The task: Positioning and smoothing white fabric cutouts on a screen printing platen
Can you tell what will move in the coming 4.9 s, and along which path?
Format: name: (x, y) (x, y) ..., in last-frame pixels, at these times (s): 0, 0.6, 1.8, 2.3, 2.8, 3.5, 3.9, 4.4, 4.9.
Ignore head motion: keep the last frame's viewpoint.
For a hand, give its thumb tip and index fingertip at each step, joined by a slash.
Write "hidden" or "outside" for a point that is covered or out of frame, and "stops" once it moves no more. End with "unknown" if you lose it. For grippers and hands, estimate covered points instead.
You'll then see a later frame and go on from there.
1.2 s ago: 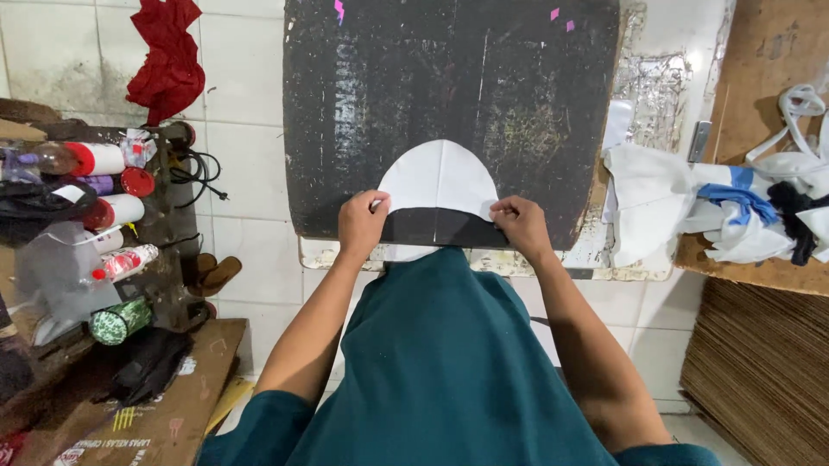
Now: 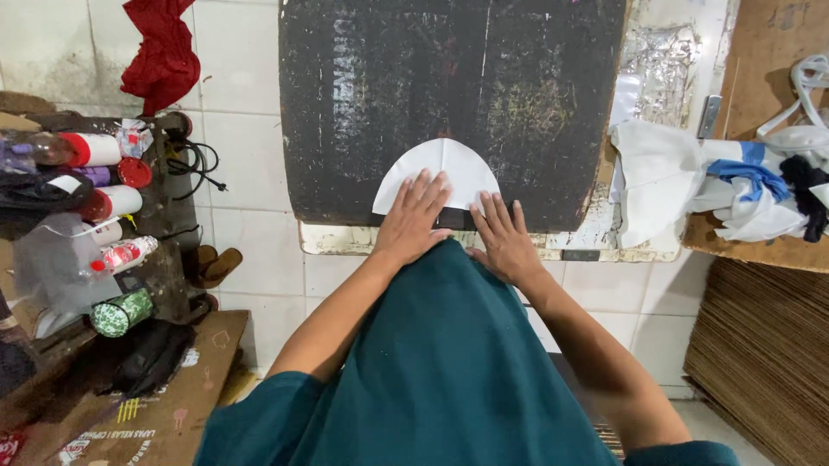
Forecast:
white curved fabric cutout: (654, 179) (654, 179) (654, 179) (654, 179) (654, 179) (655, 182) (691, 208) (688, 263) (592, 301)
left hand: (451, 232)/(450, 189) (431, 234)/(405, 185) (460, 243)/(443, 195) (491, 263)/(461, 229) (478, 299)/(452, 279) (507, 297)/(484, 278) (551, 297)/(536, 265) (489, 287)/(489, 246) (550, 332)/(572, 253)
right hand: (468, 252)/(470, 206) (428, 176)/(440, 128) (550, 273)/(553, 237) (643, 245)/(642, 240) (620, 243)/(636, 240) (655, 236)/(655, 223) (739, 198)/(743, 188) (739, 235)/(740, 233) (630, 254)/(645, 251)

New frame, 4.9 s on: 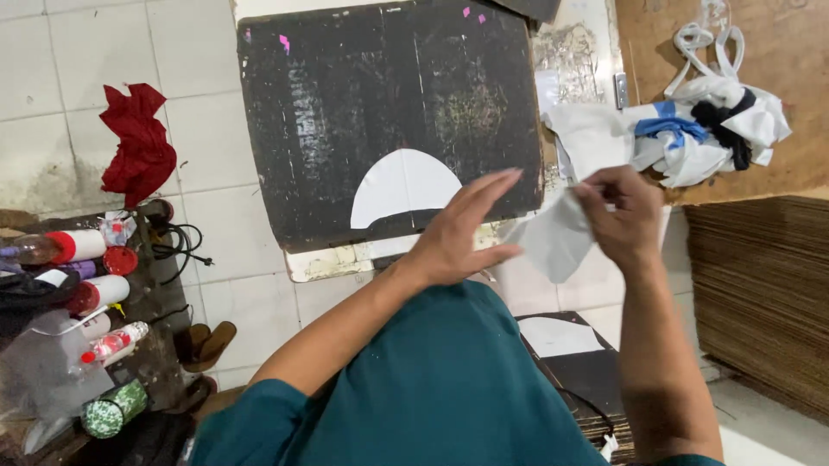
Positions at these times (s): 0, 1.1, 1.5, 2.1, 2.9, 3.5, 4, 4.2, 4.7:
white curved fabric cutout: (560, 238) (423, 100) outside (385, 33) (385, 23) (376, 29) (378, 33) (383, 25) (389, 25)
left hand: (522, 253)/(519, 177) (354, 105)/(359, 108) (333, 7)/(335, 17) (339, 76)/(340, 72) (407, 86)/(396, 43) (404, 92)/(384, 54) (404, 91)/(384, 53) (410, 71)/(383, 29) (423, 80)/(410, 39)
right hand: (576, 183)/(588, 180) (493, 75)/(495, 85) (460, 1)/(458, 12) (449, 70)/(448, 65) (413, 82)/(403, 47) (393, 49)/(388, 38) (391, 55)/(398, 53) (457, 36)/(456, 47) (437, 65)/(445, 29)

